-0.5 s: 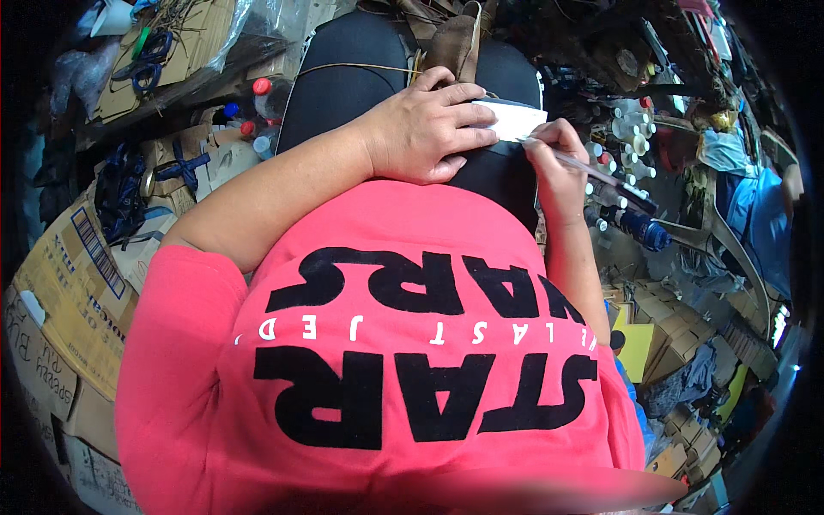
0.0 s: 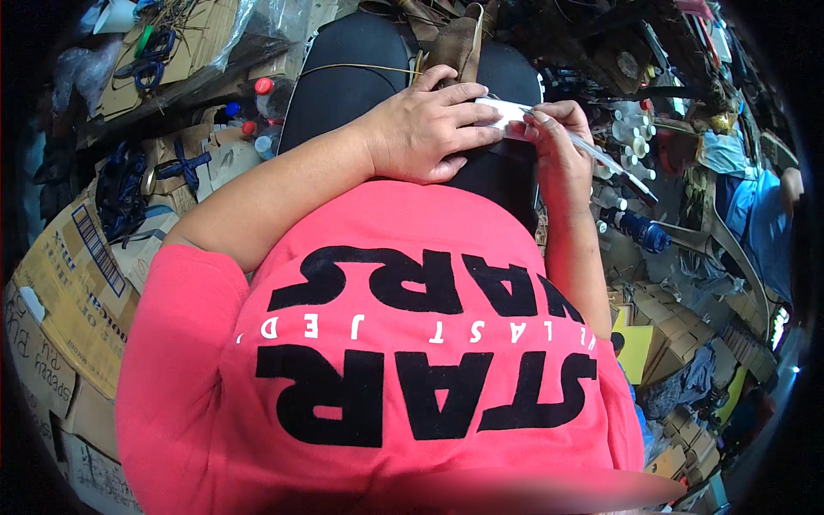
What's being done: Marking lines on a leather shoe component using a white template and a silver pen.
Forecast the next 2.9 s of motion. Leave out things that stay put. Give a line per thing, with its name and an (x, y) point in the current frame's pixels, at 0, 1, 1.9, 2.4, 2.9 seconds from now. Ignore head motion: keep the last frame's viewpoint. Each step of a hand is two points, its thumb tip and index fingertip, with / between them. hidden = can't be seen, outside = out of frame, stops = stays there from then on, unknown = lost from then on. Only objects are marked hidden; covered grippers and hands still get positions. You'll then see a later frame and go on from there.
silver marking pen: (597, 156) (584, 165) (581, 172) stops
left hand: (456, 155)/(500, 136) (455, 145)/(493, 112) unknown
right hand: (541, 113)/(538, 113) (527, 136)/(532, 141) stops

